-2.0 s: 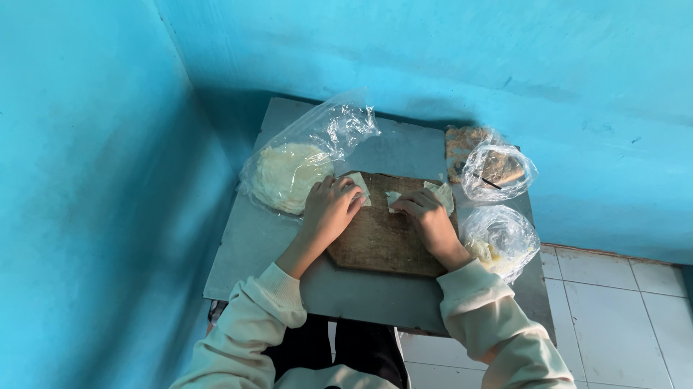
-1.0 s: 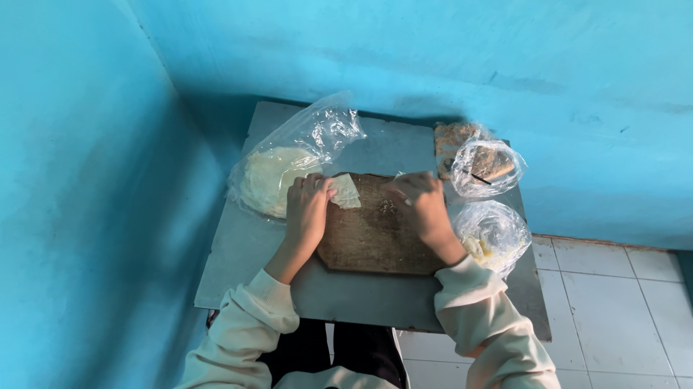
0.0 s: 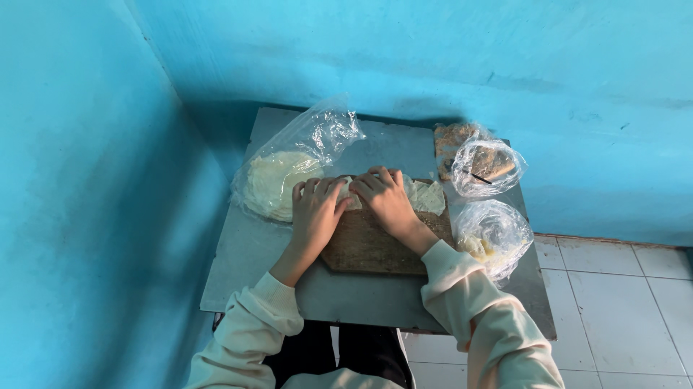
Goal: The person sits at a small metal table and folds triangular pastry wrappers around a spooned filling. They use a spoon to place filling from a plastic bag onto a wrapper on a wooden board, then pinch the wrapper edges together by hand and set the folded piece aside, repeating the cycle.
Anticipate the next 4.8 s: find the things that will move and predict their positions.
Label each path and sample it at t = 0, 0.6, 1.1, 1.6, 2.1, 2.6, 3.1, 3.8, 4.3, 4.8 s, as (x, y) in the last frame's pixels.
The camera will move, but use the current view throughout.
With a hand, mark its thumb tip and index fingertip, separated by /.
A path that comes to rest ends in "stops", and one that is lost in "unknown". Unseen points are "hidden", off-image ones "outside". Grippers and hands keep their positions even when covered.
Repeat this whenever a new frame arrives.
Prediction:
triangular pastry wrapper: (349, 192) (359, 182) (395, 212) (393, 235) stops
left hand: (350, 199)/(343, 180) (349, 183)/(345, 178) (385, 216)/(383, 212) (382, 255)/(380, 240) (379, 254)/(378, 247) stops
right hand: (360, 197)/(354, 186) (371, 177)/(369, 169) (413, 212)/(407, 204) (444, 246)/(443, 231) (497, 269)/(494, 253) (481, 252)/(478, 248) (473, 258)/(476, 251) (474, 257)/(482, 250) (503, 242)/(490, 239) (473, 253)/(479, 246)

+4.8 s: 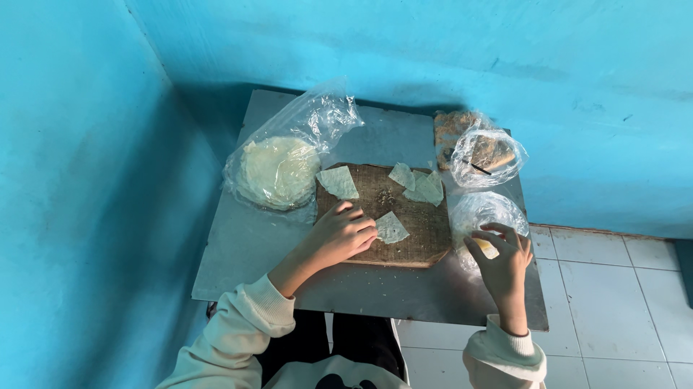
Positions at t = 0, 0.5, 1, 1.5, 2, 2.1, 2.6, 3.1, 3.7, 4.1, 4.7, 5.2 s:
small black spoon: (481, 170) (481, 170) (481, 170) (481, 170) (481, 170) (481, 170) (481, 170) (481, 170) (481, 170) (476, 164) (467, 161) (465, 150)
left hand: (374, 238)/(370, 236) (374, 238)/(369, 236) (373, 238)/(368, 235) (373, 238)/(370, 234) (374, 240)/(370, 236) (375, 239)/(370, 236) (377, 241)/(380, 228) (376, 242)/(378, 233) (375, 229)/(356, 220) (373, 225)/(354, 222) (379, 222)/(365, 221) (380, 233)/(375, 227)
right hand: (468, 243)/(474, 236) (470, 242)/(478, 236) (454, 220)/(438, 214) (409, 219)/(396, 209) (395, 239)/(394, 212) (397, 240)/(394, 211) (415, 229)/(401, 214) (411, 234)/(397, 224) (464, 201)/(466, 197) (470, 158)/(474, 152) (467, 150)/(464, 143) (472, 128)/(463, 134)

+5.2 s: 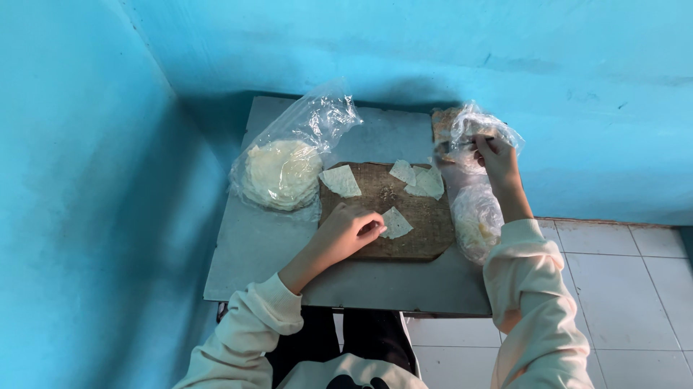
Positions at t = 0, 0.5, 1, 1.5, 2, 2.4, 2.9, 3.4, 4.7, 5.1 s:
small black spoon: (463, 145) (463, 155) (473, 141) (455, 137) (487, 146) (492, 162) (414, 220) (409, 216) (414, 220) (417, 228)
left hand: (384, 231)/(379, 226) (382, 232)/(379, 226) (377, 231)/(376, 225) (373, 231)/(374, 226) (366, 232)/(373, 230) (373, 231)/(376, 226) (377, 232)/(380, 226) stops
right hand: (470, 124)/(461, 130) (475, 129)/(460, 137) (482, 119)/(468, 123) (459, 120)/(450, 126) (503, 133)/(488, 132) (519, 160)/(503, 159) (438, 211)/(426, 215) (422, 213)/(420, 205) (428, 215)/(427, 207) (443, 229)/(436, 224)

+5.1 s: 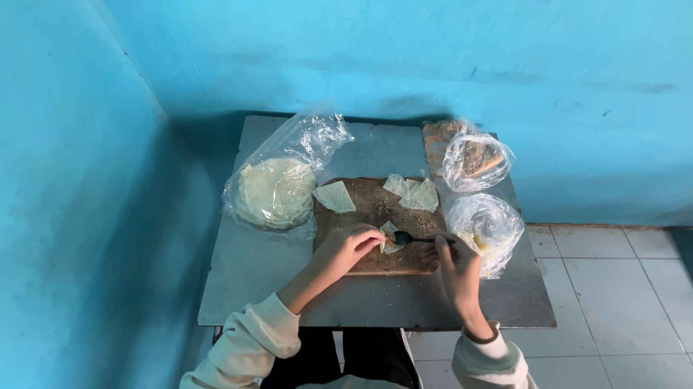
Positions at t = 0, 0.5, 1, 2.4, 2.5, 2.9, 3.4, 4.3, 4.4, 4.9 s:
small black spoon: (414, 240) (495, 186) (455, 161) (469, 172) stops
left hand: (378, 244)/(383, 236) (380, 246)/(385, 239) (381, 244)/(389, 233) (382, 260)/(386, 249) (382, 260)/(385, 249) (375, 259)/(385, 241) (371, 256)/(379, 247) (372, 254)/(378, 248) (371, 254)/(377, 248) (381, 256)/(375, 248)
right hand: (440, 240)/(432, 235) (531, 190)/(514, 188) (462, 153)/(462, 145) (401, 259)/(398, 242) (401, 260)/(398, 243) (398, 263)/(392, 245) (403, 266)/(393, 252) (407, 269)/(397, 255) (406, 270)/(393, 255) (397, 260)/(390, 246)

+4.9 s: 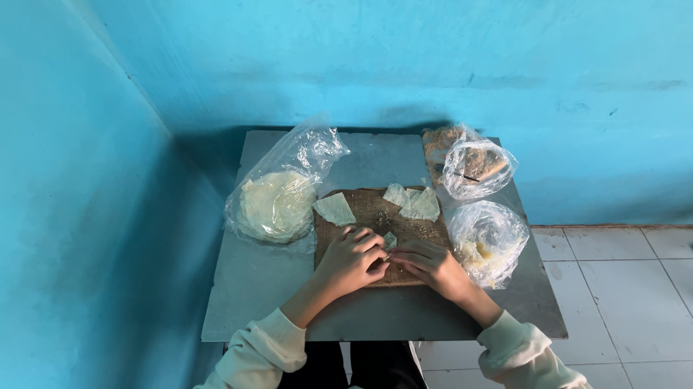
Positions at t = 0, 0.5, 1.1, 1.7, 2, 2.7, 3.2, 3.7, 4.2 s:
left hand: (386, 265)/(380, 257) (383, 249)/(383, 239) (380, 259)/(382, 250) (380, 256)/(383, 234) (379, 249)/(383, 237) (381, 247)/(382, 239) (384, 248)/(384, 240) (385, 247)/(382, 239) (388, 246)/(390, 236)
right hand: (403, 269)/(395, 255) (400, 259)/(392, 247) (405, 264)/(394, 248) (394, 260)/(394, 246) (394, 256)/(394, 241) (399, 246)/(397, 235) (400, 252)/(399, 238) (399, 251)/(397, 238) (400, 240)/(397, 232)

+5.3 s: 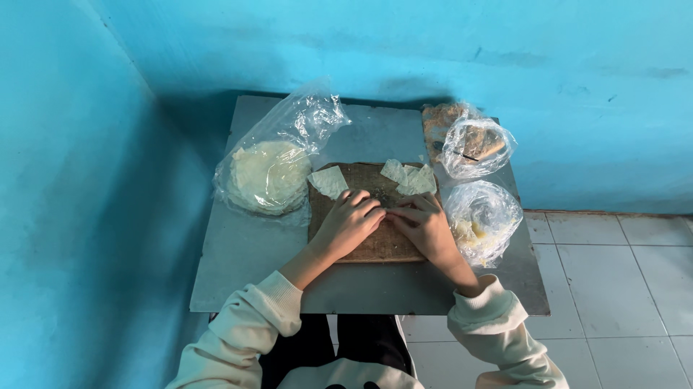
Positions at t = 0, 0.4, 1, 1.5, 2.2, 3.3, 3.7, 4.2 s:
triangular pastry wrapper: (387, 212) (386, 212) (387, 211) (387, 208) (387, 207) (383, 204) (383, 203) (446, 252)
left hand: (381, 220)/(381, 211) (379, 219)/(379, 211) (383, 218)/(381, 209) (382, 214)/(382, 205) (384, 210)/(383, 203) (374, 210)/(374, 201) (374, 208)/(371, 201) (375, 211)/(374, 207)
right hand: (394, 220)/(393, 208) (392, 218)/(396, 207) (390, 213)/(398, 204) (396, 215)/(399, 200) (395, 207)/(398, 195) (396, 209)/(391, 191) (389, 212)/(388, 191) (458, 269)/(459, 252)

